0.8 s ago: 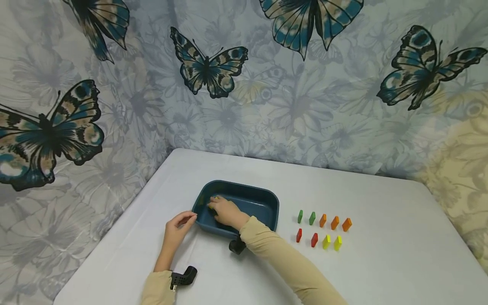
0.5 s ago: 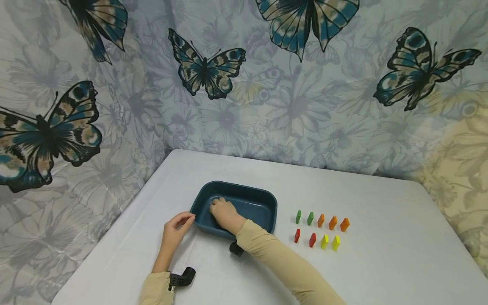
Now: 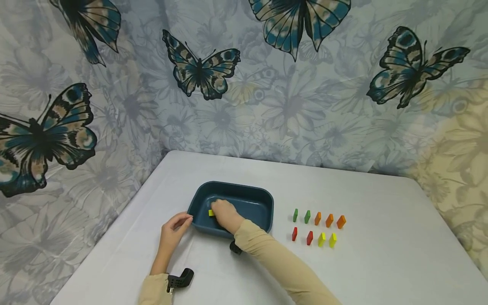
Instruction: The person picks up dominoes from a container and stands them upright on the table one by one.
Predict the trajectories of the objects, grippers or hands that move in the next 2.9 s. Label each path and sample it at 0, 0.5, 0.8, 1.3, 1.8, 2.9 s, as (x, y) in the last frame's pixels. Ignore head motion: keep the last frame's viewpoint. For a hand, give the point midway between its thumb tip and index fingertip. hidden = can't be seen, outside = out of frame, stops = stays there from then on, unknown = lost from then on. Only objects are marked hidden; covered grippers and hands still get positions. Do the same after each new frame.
yellow domino: (211, 213) (216, 204) (224, 201) (248, 212) (281, 213) (347, 239)
right hand: (222, 212) (220, 205) (226, 202) (251, 211) (286, 214) (354, 239)

